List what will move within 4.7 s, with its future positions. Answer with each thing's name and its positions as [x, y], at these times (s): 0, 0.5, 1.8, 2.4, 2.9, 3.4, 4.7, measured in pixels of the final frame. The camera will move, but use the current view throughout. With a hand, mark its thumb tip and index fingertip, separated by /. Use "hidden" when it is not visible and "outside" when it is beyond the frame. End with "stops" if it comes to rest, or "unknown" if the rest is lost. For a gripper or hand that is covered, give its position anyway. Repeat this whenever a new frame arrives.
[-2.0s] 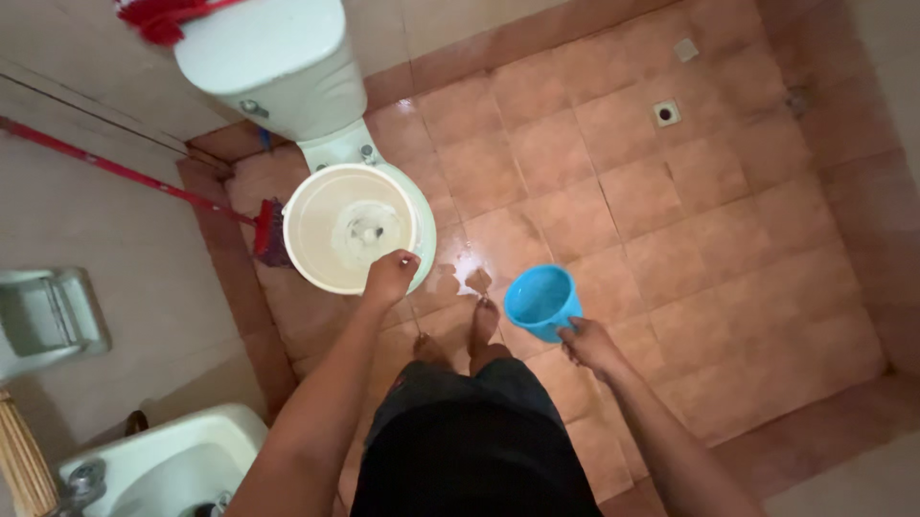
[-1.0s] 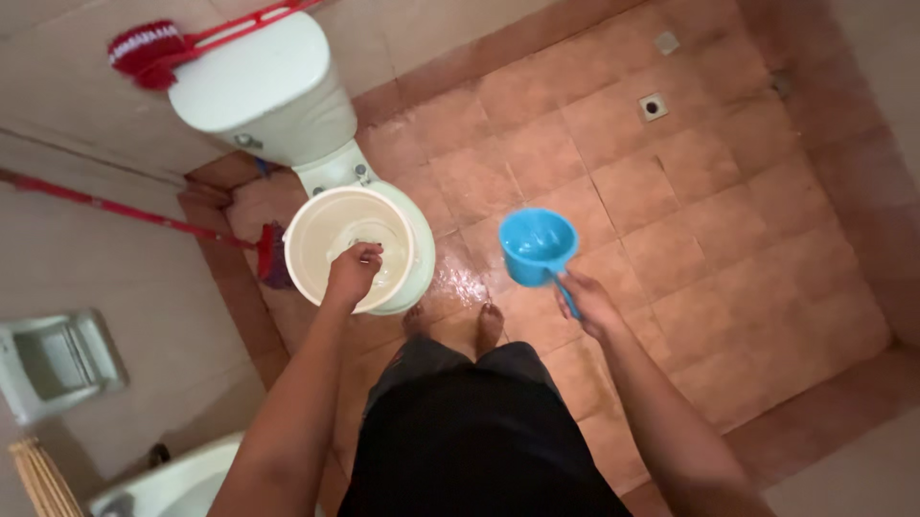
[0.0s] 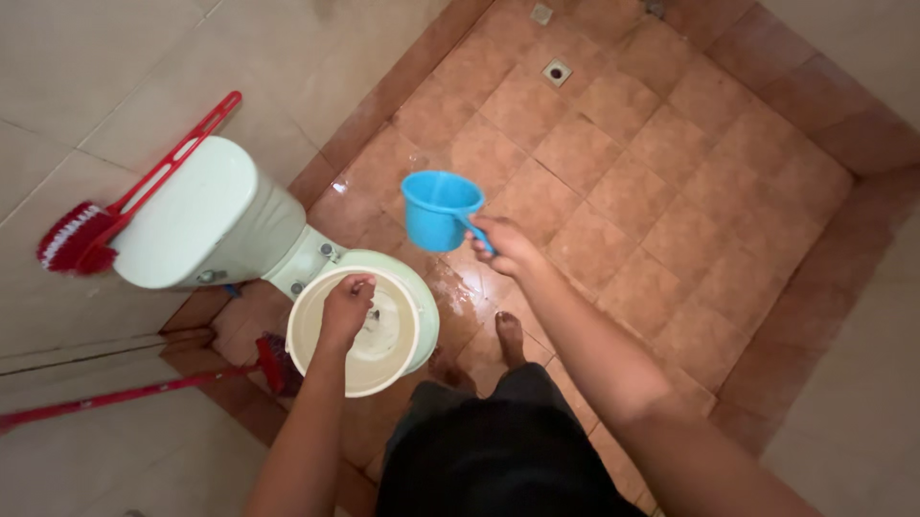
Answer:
blue plastic water dipper: [441, 210] [615, 281] [550, 208] [361, 311] [381, 312] [350, 325] [744, 510]
cream plastic bucket: [352, 330] [352, 330] [352, 330] [354, 330] [362, 332] [358, 330] [399, 308]
left hand: [372, 282]/[373, 281] [392, 266]/[394, 262] [481, 236]/[473, 235] [343, 354]/[328, 349] [352, 391]/[331, 375] [349, 386]/[330, 371] [665, 290]/[664, 289]
right hand: [474, 221]/[471, 229] [646, 314]/[635, 313] [574, 248]/[567, 251] [410, 340]/[392, 321] [399, 347]/[398, 331] [382, 339]/[382, 338] outside

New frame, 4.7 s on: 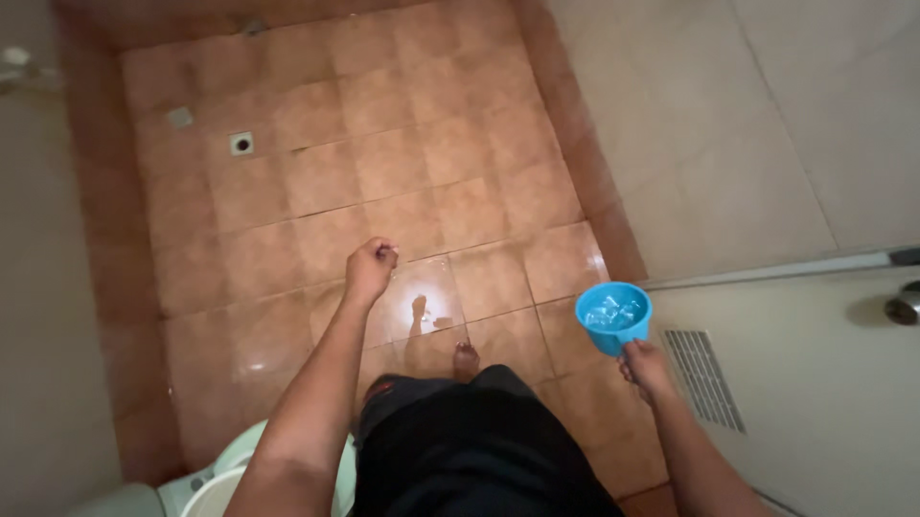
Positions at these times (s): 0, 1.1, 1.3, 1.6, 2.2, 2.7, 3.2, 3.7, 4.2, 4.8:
blue plastic water dipper: [614, 316] [572, 166] [617, 196] [611, 90] outside [619, 113] outside [427, 61] [329, 179] [248, 405]
cream plastic bucket: [216, 497] [216, 497] [216, 497] [216, 497] [216, 497] [216, 497] [216, 497] [216, 497] [216, 497] outside
left hand: [394, 251]/[395, 249] [407, 130]/[403, 131] [411, 118]/[408, 120] [421, 104]/[415, 107] [415, 91]/[410, 92] [420, 103]/[416, 107] [378, 134]/[373, 134] [334, 264]/[329, 261] [299, 395]/[303, 407] [314, 509]/outside
right hand: [623, 338]/[618, 347] [594, 187]/[591, 194] [625, 197]/[622, 204] [602, 95]/[602, 103] [581, 1]/[576, 14] [615, 115]/[617, 116] [476, 10]/outside [448, 93]/[444, 91] [386, 205]/[382, 207] [291, 388]/[282, 384]

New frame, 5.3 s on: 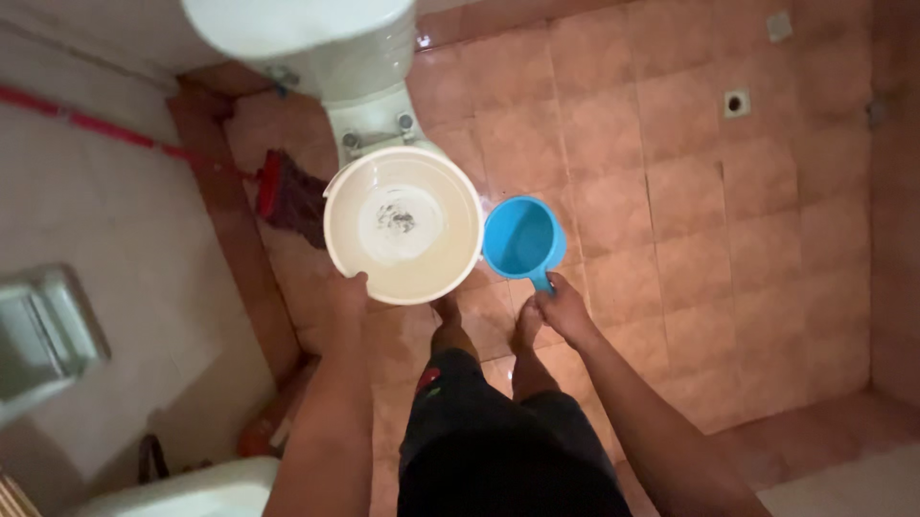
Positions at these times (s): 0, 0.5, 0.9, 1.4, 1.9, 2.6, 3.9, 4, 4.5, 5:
blue plastic water dipper: [523, 240] [601, 263] [682, 304] [774, 327] [812, 326] [807, 314] [829, 317] [829, 318] [719, 435] [710, 393]
cream plastic bucket: [402, 225] [501, 200] [677, 217] [845, 244] outside outside outside outside [730, 97] [719, 131]
left hand: [362, 275]/[348, 264] [453, 213]/[445, 213] [668, 199]/[695, 181] [883, 234]/outside outside outside outside outside [693, 75]/[705, 49] [694, 119]/[695, 97]
right hand: [541, 290]/[542, 277] [600, 316]/[598, 302] [666, 350]/[657, 341] [745, 371]/[738, 362] [783, 380]/[774, 365] [777, 366]/[770, 363] [803, 362]/[787, 362] [803, 364]/[784, 360] [694, 476]/[681, 471] [702, 411]/[687, 419]

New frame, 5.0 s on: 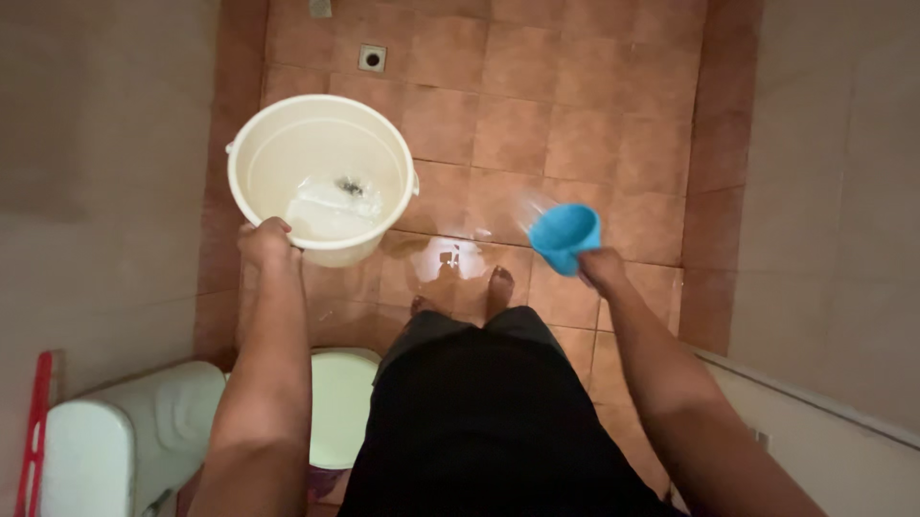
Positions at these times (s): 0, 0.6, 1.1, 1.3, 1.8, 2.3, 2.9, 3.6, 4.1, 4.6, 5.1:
blue plastic water dipper: [565, 237] [619, 216] [681, 292] [653, 285] [651, 229] [692, 268] [712, 211] [789, 198] [791, 123] outside outside
cream plastic bucket: [322, 178] [311, 169] [338, 165] [349, 161] [339, 152] [328, 160] [325, 137] [378, 99] [377, 148] [395, 131] [422, 40]
left hand: [285, 224]/[271, 215] [284, 236]/[266, 229] [308, 229]/[295, 221] [316, 224]/[305, 214] [311, 220]/[294, 207] [304, 225]/[286, 218] [292, 192]/[268, 181] [349, 151]/[315, 116] [363, 201]/[344, 195] [379, 179]/[357, 177] [395, 85]/[381, 81]
right hand: [577, 252]/[580, 267] [650, 261]/[644, 269] [688, 307]/[689, 316] [658, 305]/[666, 307] [676, 267]/[666, 267] [702, 284]/[696, 296] [704, 227]/[710, 234] [804, 224]/[793, 232] [771, 140]/[772, 141] [716, 24]/[704, 24] [636, 24]/[622, 22]

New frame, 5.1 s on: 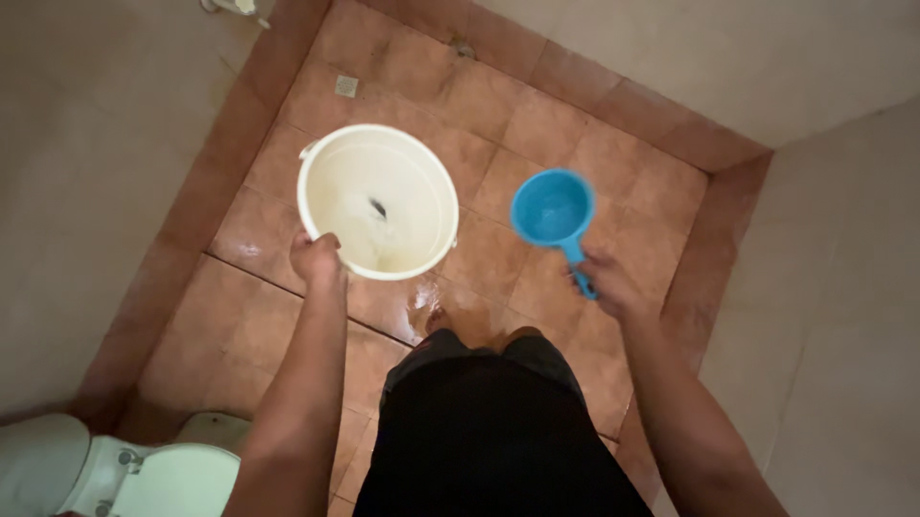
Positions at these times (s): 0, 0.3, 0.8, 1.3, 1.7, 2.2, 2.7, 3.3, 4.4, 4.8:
blue plastic water dipper: [552, 210] [478, 218] [443, 165] [432, 144] [429, 139] [440, 141] [448, 143] [445, 233] [403, 185] [417, 228]
cream plastic bucket: [378, 203] [378, 152] [350, 45] [331, 14] [335, 2] outside [331, 8] [223, 236] [220, 224] [227, 235]
left hand: [336, 238]/[323, 230] [321, 192]/[320, 177] [303, 112]/[303, 95] [291, 78]/[295, 86] [291, 71]/[299, 77] [284, 62]/[291, 67] [264, 78]/[280, 74] [242, 320]/[206, 318] [217, 299]/[191, 300] [227, 303]/[198, 306]
right hand: [579, 262]/[569, 251] [508, 239]/[500, 245] [484, 184]/[484, 190] [478, 161]/[473, 166] [478, 155]/[475, 161] [486, 156]/[479, 161] [492, 158]/[486, 166] [473, 231]/[476, 232] [441, 204]/[444, 207] [448, 231]/[447, 234]

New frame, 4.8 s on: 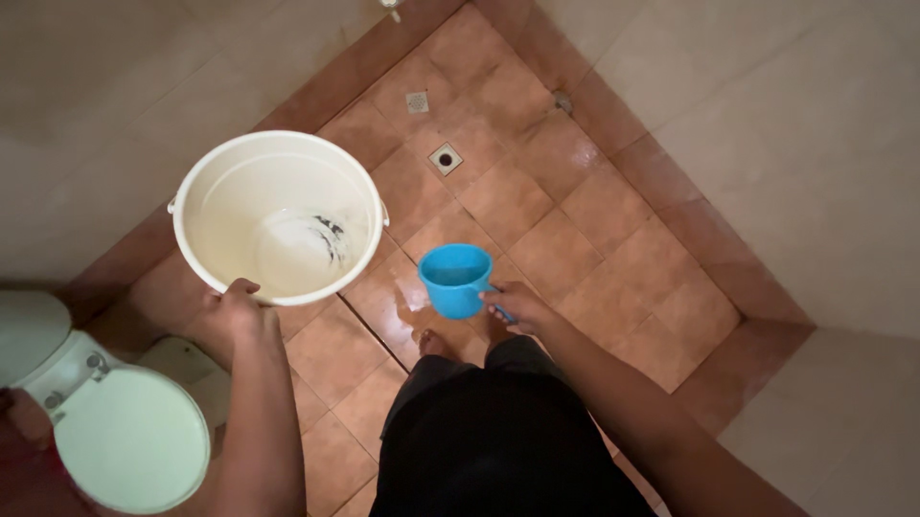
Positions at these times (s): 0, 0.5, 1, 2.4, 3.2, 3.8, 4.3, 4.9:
blue plastic water dipper: [456, 280] [528, 92] [513, 173] [486, 61] [398, 121] [414, 99] [417, 86] [415, 103]
cream plastic bucket: [279, 218] [306, 203] [326, 198] [307, 138] [374, 144] [414, 103] [425, 87] [428, 107]
left hand: [251, 284]/[223, 276] [284, 271]/[260, 260] [305, 263]/[282, 252] [280, 152]/[276, 159] [335, 167]/[334, 168] [386, 132]/[384, 136] [404, 116]/[402, 119] [404, 134]/[390, 136]
right hand: [484, 296]/[481, 297] [570, 95]/[571, 106] [544, 190]/[543, 195] [502, 149]/[497, 110] [446, 149]/[442, 152] [422, 49]/[427, 32] [388, 8]/outside outside/[384, 8]

